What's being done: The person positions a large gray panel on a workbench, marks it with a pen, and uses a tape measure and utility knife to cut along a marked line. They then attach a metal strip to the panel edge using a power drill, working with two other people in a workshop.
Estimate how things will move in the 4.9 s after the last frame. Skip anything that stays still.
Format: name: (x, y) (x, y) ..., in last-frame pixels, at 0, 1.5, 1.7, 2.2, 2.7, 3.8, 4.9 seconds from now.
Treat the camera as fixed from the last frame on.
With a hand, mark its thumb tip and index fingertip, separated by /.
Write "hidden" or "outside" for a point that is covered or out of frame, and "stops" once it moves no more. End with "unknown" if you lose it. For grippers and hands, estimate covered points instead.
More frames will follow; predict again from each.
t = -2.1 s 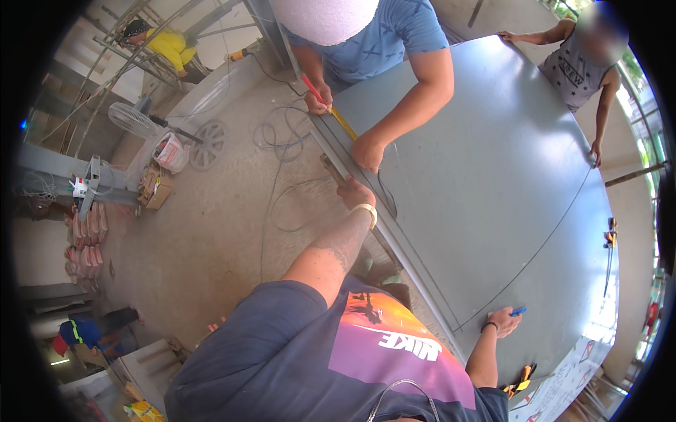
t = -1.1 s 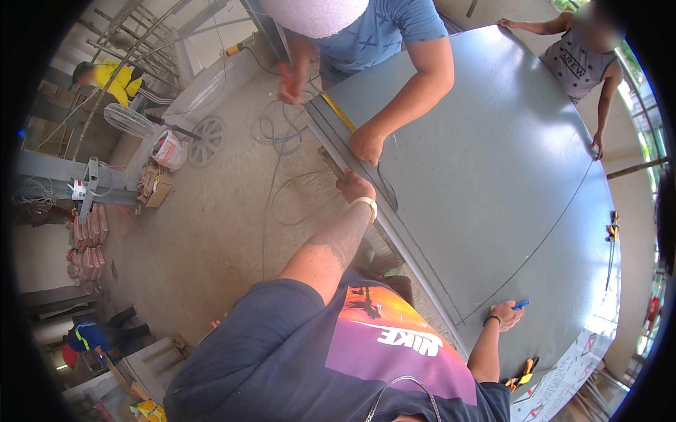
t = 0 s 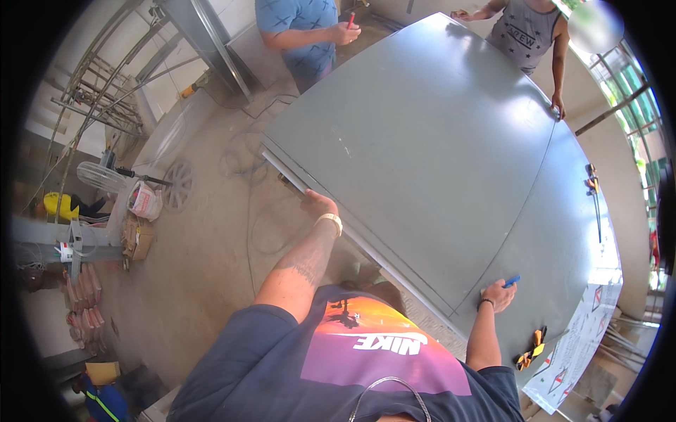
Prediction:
yellow and black bar clamp: (534, 347) (534, 347) (534, 347) (534, 347) (534, 347) (549, 306) (508, 403)
left hand: (307, 192)/(306, 204) (306, 192)/(304, 203) (306, 192)/(304, 204) (298, 189)/(301, 202) (293, 189)/(302, 195) (380, 315)/(371, 306) (309, 317)/(303, 311)
right hand: (505, 283)/(515, 284) (504, 284)/(514, 285) (504, 284)/(514, 285) (500, 283)/(511, 285) (514, 300)/(520, 300) (548, 306)/(550, 308) (405, 364)/(399, 360)

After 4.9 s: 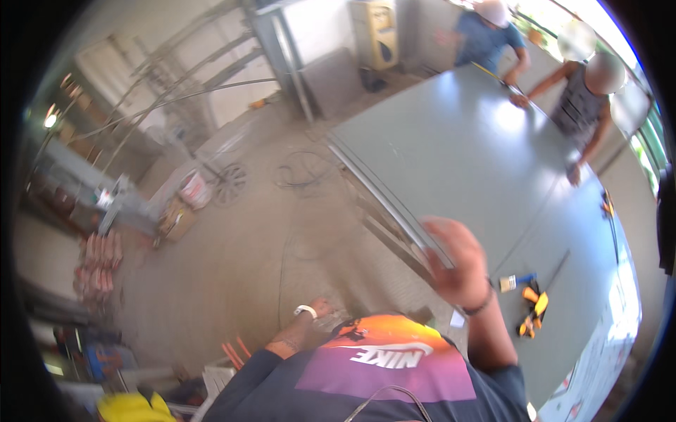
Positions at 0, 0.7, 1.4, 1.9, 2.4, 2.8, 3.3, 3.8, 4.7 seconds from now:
long silver metal channel: (294, 65) (294, 65) (294, 65) (294, 65) (294, 65) (294, 65) (294, 65) (280, 44) (291, 39)
left hand: (333, 308)/(328, 304) (308, 335)/(306, 335) (272, 272)/(273, 277) (230, 199)/(229, 202) (234, 192)/(235, 198) (228, 178)/(229, 183) (234, 129)/(235, 131) (231, 136)/(231, 142) (235, 125)/(236, 128)
right hand: (433, 257)/(429, 234) (204, 253)/(199, 247) (303, 194)/(305, 194) (334, 175)/(336, 175) (306, 158)/(310, 161) (262, 116)/(265, 116) (294, 100)/(298, 101) (288, 53)/(296, 48) (293, 58)/(302, 55)

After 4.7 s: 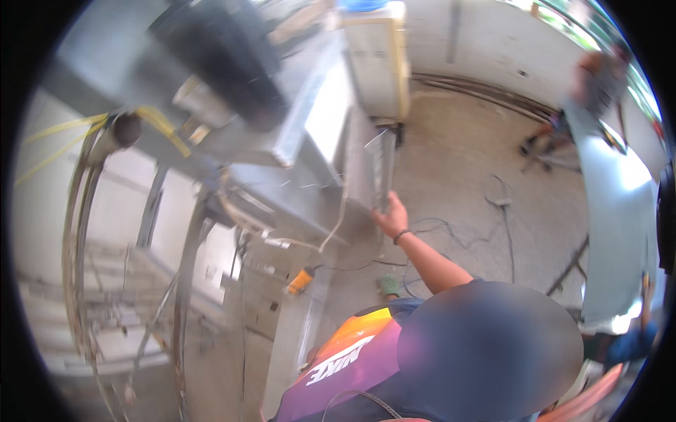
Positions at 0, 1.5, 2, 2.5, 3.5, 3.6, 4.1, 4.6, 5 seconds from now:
long silver metal channel: (384, 185) (495, 302) (550, 286) (569, 274) (586, 220) (587, 214) (576, 210) (572, 207) (582, 222)
left hand: (327, 349)/(325, 347) (505, 373)/(514, 358) (579, 355)/(569, 357) (605, 276)/(598, 299) (485, 256)/(479, 259) (462, 270)/(453, 269) (465, 283)/(456, 282) (466, 285)/(458, 281) (468, 278)/(463, 275)
right hand: (375, 208)/(387, 192) (532, 385)/(549, 368) (531, 390)/(546, 381) (530, 392)/(545, 386) (573, 299)/(577, 301) (576, 290)/(581, 291) (577, 252)/(581, 253) (571, 240)/(578, 241) (578, 269)/(588, 265)

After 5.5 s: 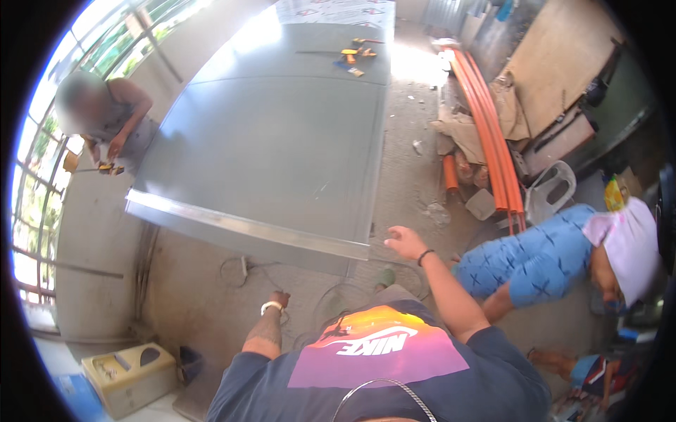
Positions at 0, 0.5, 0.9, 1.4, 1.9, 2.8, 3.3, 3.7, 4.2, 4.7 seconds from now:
yellow and black bar clamp: (351, 54) (351, 54) (351, 54) (351, 54) (352, 51) (381, 53) (412, 93) (458, 132) (447, 178) (428, 199)
left hand: (289, 300)/(287, 299) (331, 322)/(330, 319) (370, 308)/(367, 312) (382, 275)/(381, 280) (405, 227)/(406, 230) (412, 103)/(391, 105) (427, 142)/(407, 138) (448, 165)/(421, 160) (400, 208)/(404, 193) (391, 239)/(397, 223)
right hand: (385, 242)/(388, 230) (404, 246)/(403, 245) (427, 228)/(423, 229) (430, 143)/(429, 143) (363, 61)/(353, 50) (379, 67)/(368, 56) (421, 108)/(404, 95) (429, 113)/(425, 126) (441, 178)/(426, 183) (444, 203)/(428, 207)

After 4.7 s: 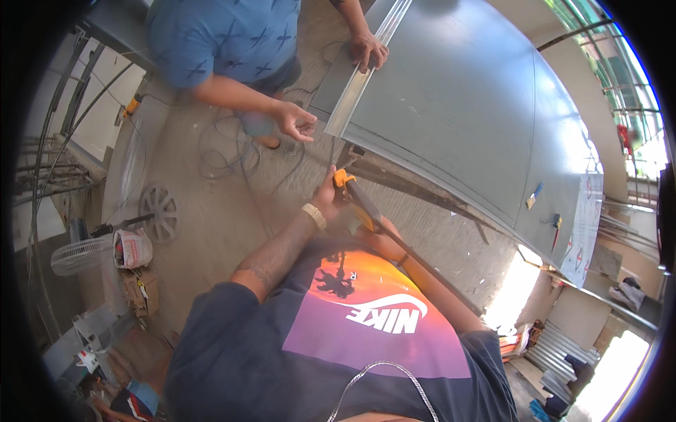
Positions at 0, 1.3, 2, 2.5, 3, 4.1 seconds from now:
yellow and black bar clamp: (368, 211) (341, 161) (347, 148) (346, 145) (339, 137) (334, 138)
left hand: (331, 166)/(349, 178) (333, 144)/(341, 157) (344, 143)/(347, 148) (340, 140)/(346, 150) (331, 134)/(331, 125) (324, 130)/(326, 123)
right hand: (359, 237)/(358, 217) (322, 172)/(325, 176) (330, 156)/(331, 161) (331, 154)/(332, 159) (331, 157)/(331, 161) (321, 153)/(325, 152)

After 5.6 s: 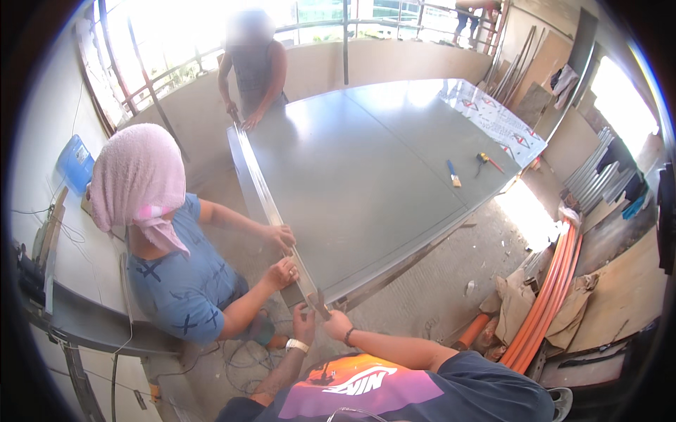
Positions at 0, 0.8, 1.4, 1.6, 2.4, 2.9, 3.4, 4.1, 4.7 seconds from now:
yellow and black bar clamp: (320, 307) (319, 308) (319, 305) (318, 306) (313, 312) (306, 316) stops
left hand: (311, 312)/(306, 306) (312, 315)/(306, 308) (312, 310)/(307, 304) (310, 312)/(305, 308) (323, 316)/(322, 317) (324, 323)/(316, 326) (327, 318)/(318, 325) (322, 321)/(320, 324) (322, 326)/(321, 332)
right hand: (321, 324)/(324, 319) (322, 326)/(325, 321) (320, 323)/(323, 317) (318, 326)/(324, 320) (425, 326)/(422, 325) (436, 324)/(434, 325) (435, 318)/(433, 317) (427, 319)/(425, 320) (427, 318)/(423, 319)

